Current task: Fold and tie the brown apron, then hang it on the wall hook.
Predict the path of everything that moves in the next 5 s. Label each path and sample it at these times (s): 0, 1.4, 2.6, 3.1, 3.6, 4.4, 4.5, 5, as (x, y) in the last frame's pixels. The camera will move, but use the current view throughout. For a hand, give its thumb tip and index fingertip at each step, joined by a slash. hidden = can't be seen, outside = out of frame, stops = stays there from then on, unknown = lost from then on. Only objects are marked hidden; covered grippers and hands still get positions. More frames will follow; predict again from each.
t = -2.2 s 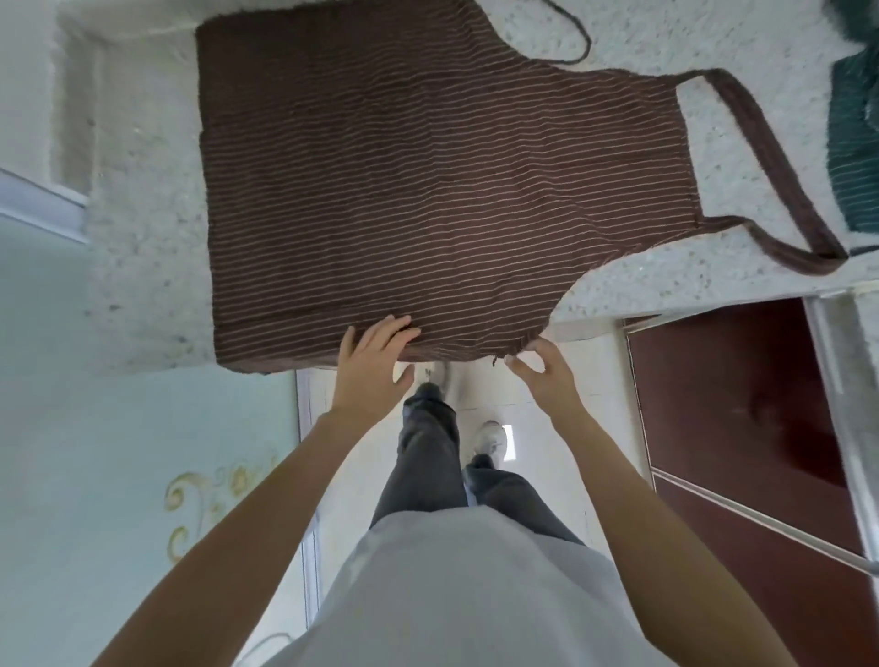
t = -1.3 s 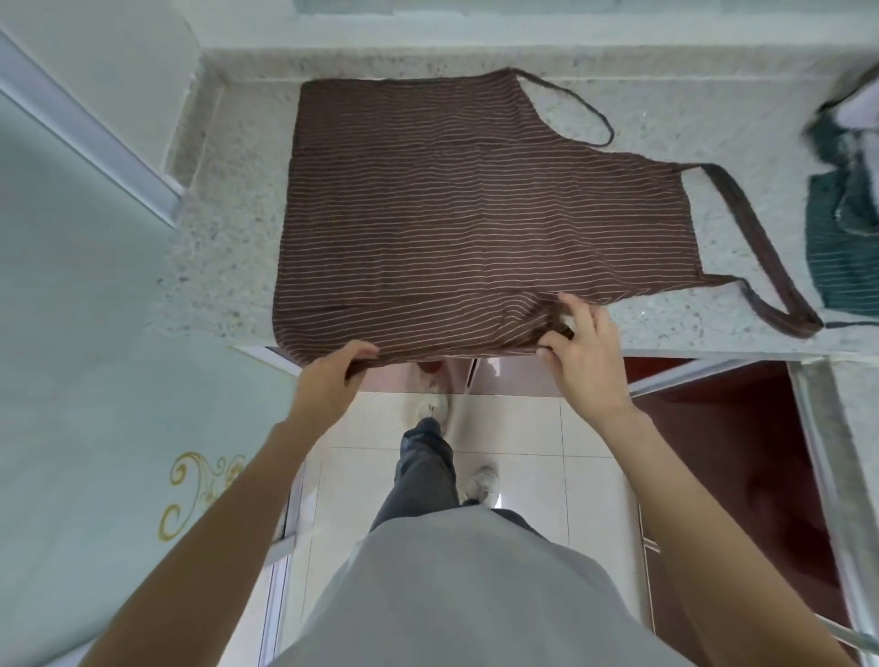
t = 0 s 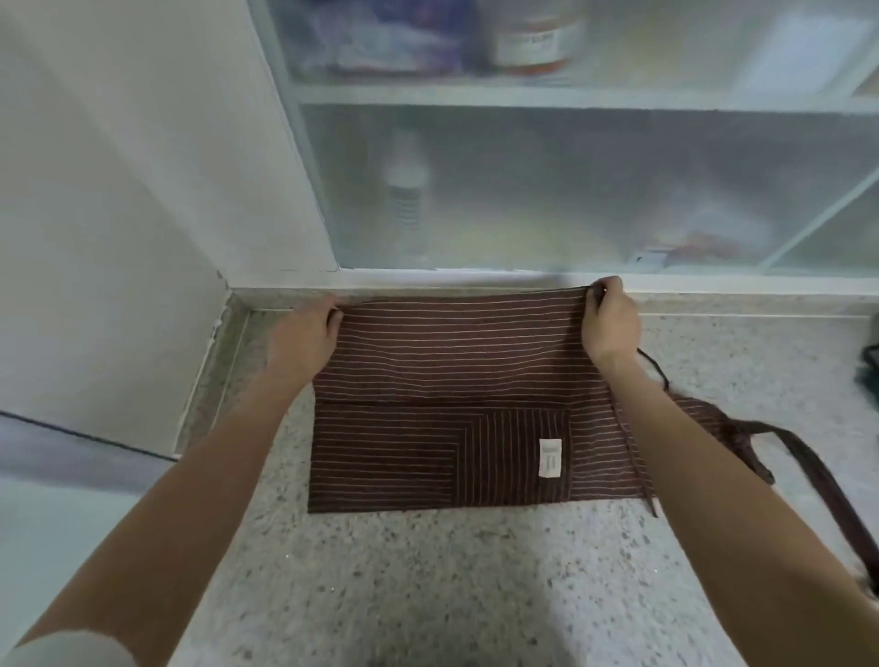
brown striped apron: (488, 406) (478, 406) (492, 441) (532, 421) (520, 436) (532, 442) (535, 445) (533, 450)
left hand: (337, 308)/(338, 302) (439, 369)/(425, 334) (569, 407)/(551, 397) (657, 339)/(641, 330) (617, 425)/(608, 421) (664, 456)/(659, 446) (662, 455)/(657, 444) (681, 513)/(676, 478)
right hand: (598, 287)/(599, 292) (536, 367)/(549, 349) (697, 460)/(702, 458) (694, 466)/(709, 466) (721, 456)/(725, 465) (750, 469)/(766, 466) (775, 477)/(785, 458) (758, 513)/(770, 514)

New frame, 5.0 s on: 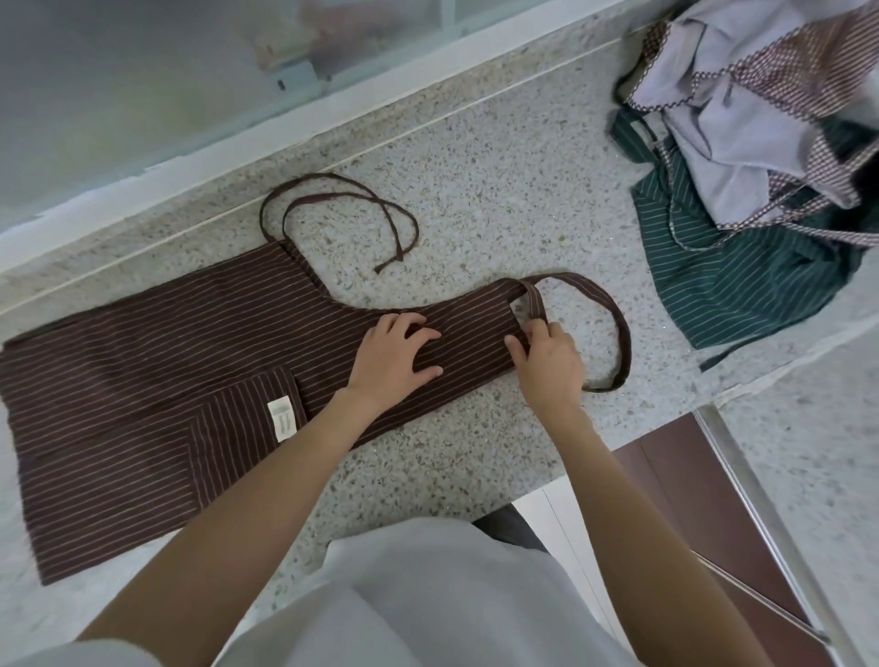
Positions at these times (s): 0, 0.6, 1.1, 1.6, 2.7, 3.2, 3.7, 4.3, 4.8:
brown striped apron: (254, 385) (249, 390) (243, 392) (222, 403) (216, 367) (219, 356) (209, 388) (224, 387) (251, 382)
left hand: (441, 368)/(436, 332) (430, 419)/(434, 370) (268, 485)/(266, 453) (136, 522)/(144, 500) (84, 369)/(74, 368) (260, 389)/(262, 358) (250, 412)/(239, 406) (325, 381)/(288, 330) (364, 392)/(308, 324)
right hand: (510, 333)/(530, 325) (548, 365)/(551, 356) (335, 472)/(306, 443) (290, 471)/(286, 456) (243, 294)/(259, 281) (345, 439)/(365, 415) (427, 368)/(440, 361) (451, 313)/(452, 265) (491, 306)/(483, 279)

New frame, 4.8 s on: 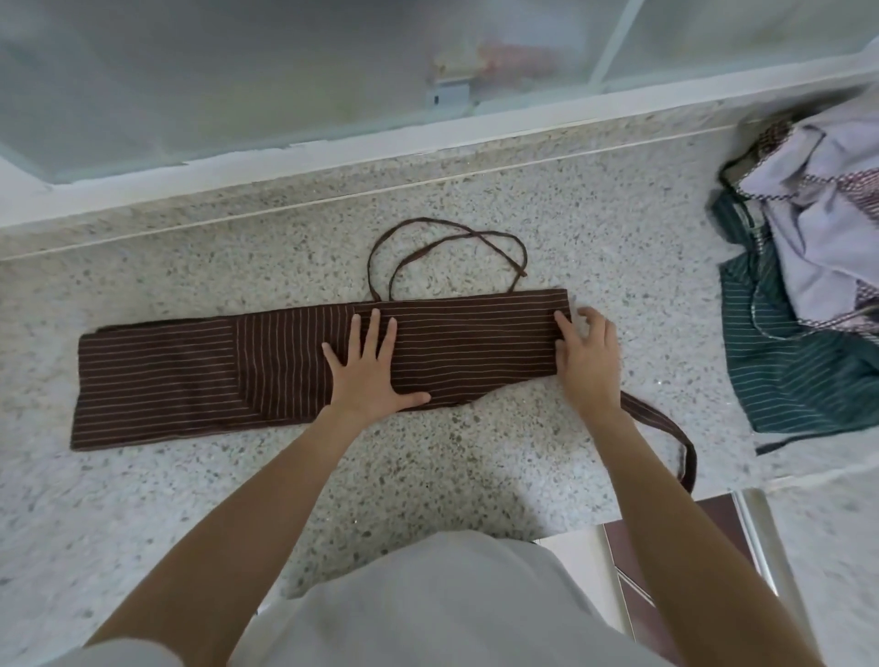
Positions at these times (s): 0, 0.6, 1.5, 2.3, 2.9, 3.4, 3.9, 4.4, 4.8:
brown striped apron: (330, 360) (341, 361) (297, 361) (388, 372) (453, 347) (462, 338) (489, 352) (488, 351) (479, 346)
left hand: (431, 395)/(392, 318) (212, 431)/(205, 404) (92, 430)/(88, 431) (367, 356)/(355, 339) (361, 392)/(295, 365) (396, 411)/(355, 348) (358, 388)/(373, 360) (370, 365)/(353, 336) (373, 370)/(356, 347)
right hand: (569, 343)/(567, 316) (272, 423)/(268, 413) (282, 411)/(290, 379) (428, 343)/(432, 328) (471, 330)/(485, 320) (479, 313)/(487, 315) (600, 345)/(609, 344) (603, 338)/(605, 336) (592, 322)/(598, 315)

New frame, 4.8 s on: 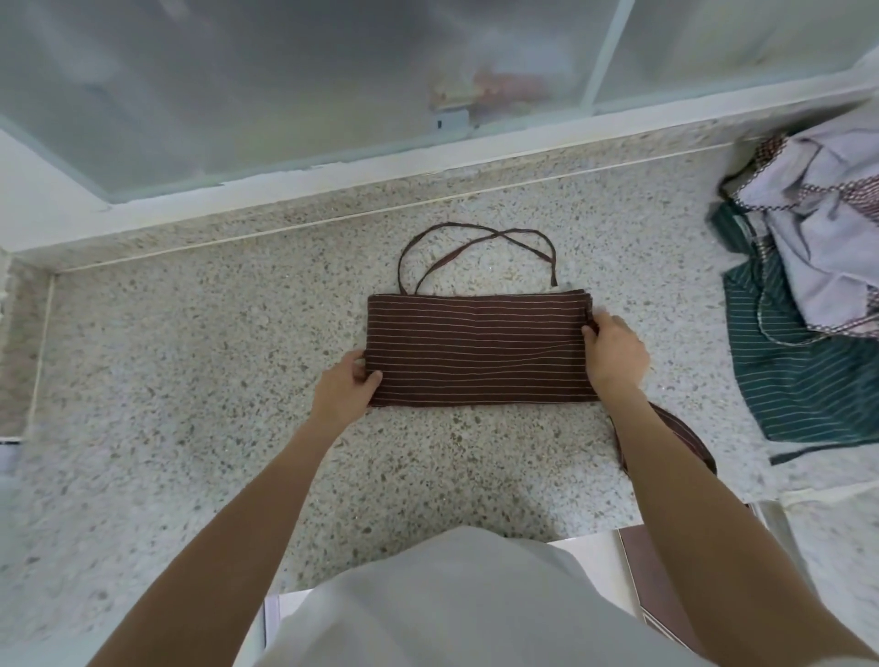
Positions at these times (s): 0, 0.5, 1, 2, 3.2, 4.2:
brown striped apron: (481, 349) (479, 350) (470, 361) (516, 345) (516, 330) (503, 333)
left hand: (379, 370)/(364, 349) (373, 323)/(362, 300) (334, 382)/(359, 349) (471, 325)/(476, 317) (474, 389)/(473, 330) (483, 302)/(470, 279)
right hand: (591, 326)/(598, 321) (597, 316)/(603, 323) (465, 440)/(469, 411) (536, 404)/(541, 417) (558, 398)/(557, 352) (560, 341)/(560, 353)

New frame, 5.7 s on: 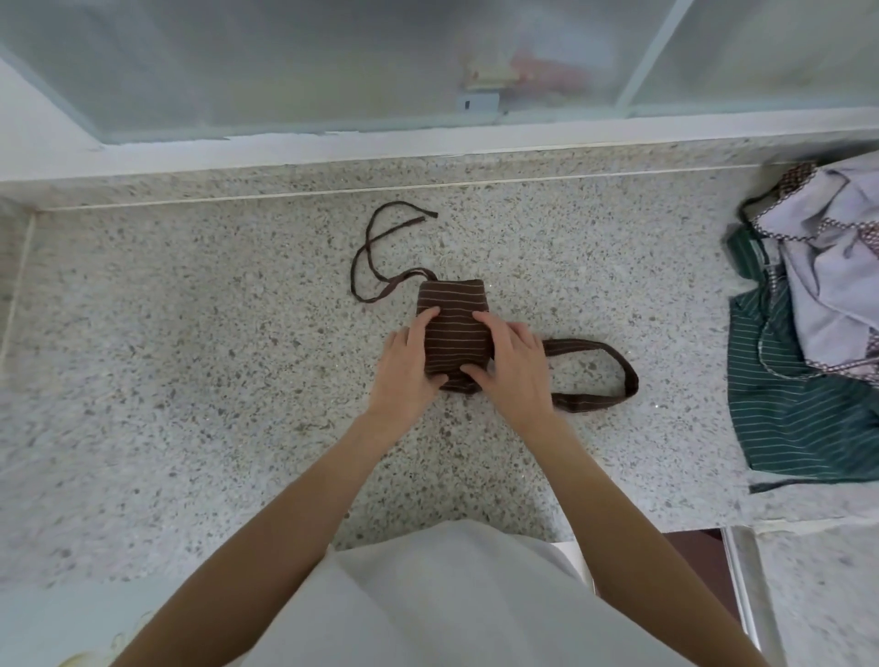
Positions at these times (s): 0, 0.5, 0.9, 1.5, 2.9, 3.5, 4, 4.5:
brown striped apron: (453, 333) (458, 382) (463, 368) (530, 337) (426, 471) (476, 345) (415, 416) (395, 340)
left hand: (444, 374)/(432, 311) (449, 408)/(441, 367) (460, 380)/(442, 350) (405, 402)/(413, 386) (399, 389)/(415, 380) (393, 389)/(422, 398) (413, 369)/(419, 360) (363, 352)/(365, 347)
right hand: (464, 367)/(477, 319) (462, 409)/(475, 360) (469, 388)/(479, 353) (533, 370)/(535, 384) (441, 489)/(435, 435) (466, 393)/(490, 334) (427, 439)/(441, 415) (393, 350)/(419, 340)

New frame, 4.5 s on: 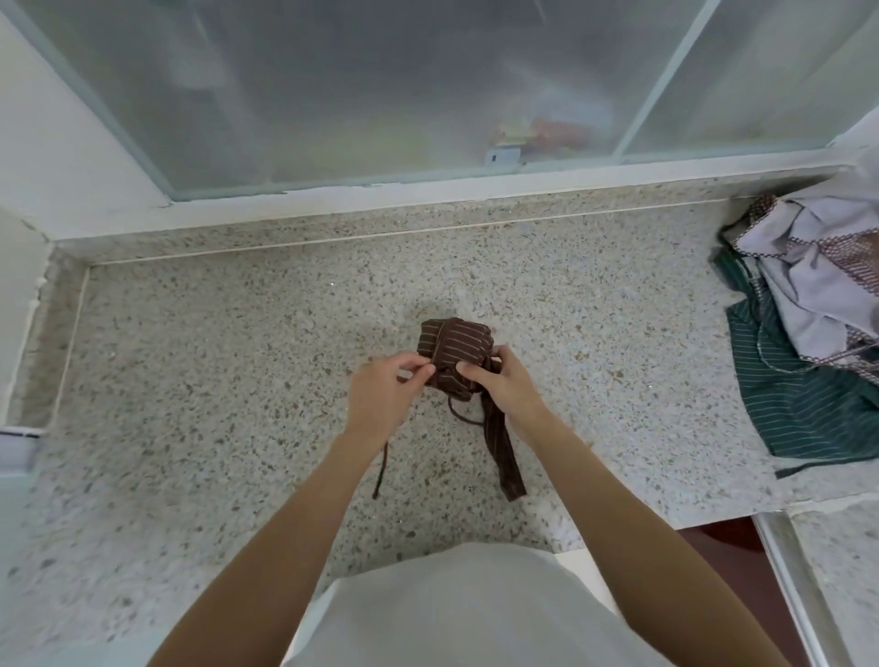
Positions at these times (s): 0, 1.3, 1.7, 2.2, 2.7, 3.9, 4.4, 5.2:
brown striped apron: (456, 355) (479, 333) (479, 338) (475, 345) (465, 355) (450, 365) (448, 365) (451, 371)
left hand: (431, 366)/(429, 363) (485, 381)/(460, 370) (442, 369)/(437, 360) (430, 325)/(427, 330) (424, 343)/(435, 334) (420, 354)/(422, 351) (409, 361)/(410, 359) (436, 411)/(450, 401)
right hand: (456, 363)/(474, 355) (481, 356)/(466, 353) (485, 353)/(470, 337) (445, 336)/(446, 332) (437, 335)/(437, 338) (435, 354)/(430, 352) (448, 356)/(437, 340) (533, 439)/(513, 432)

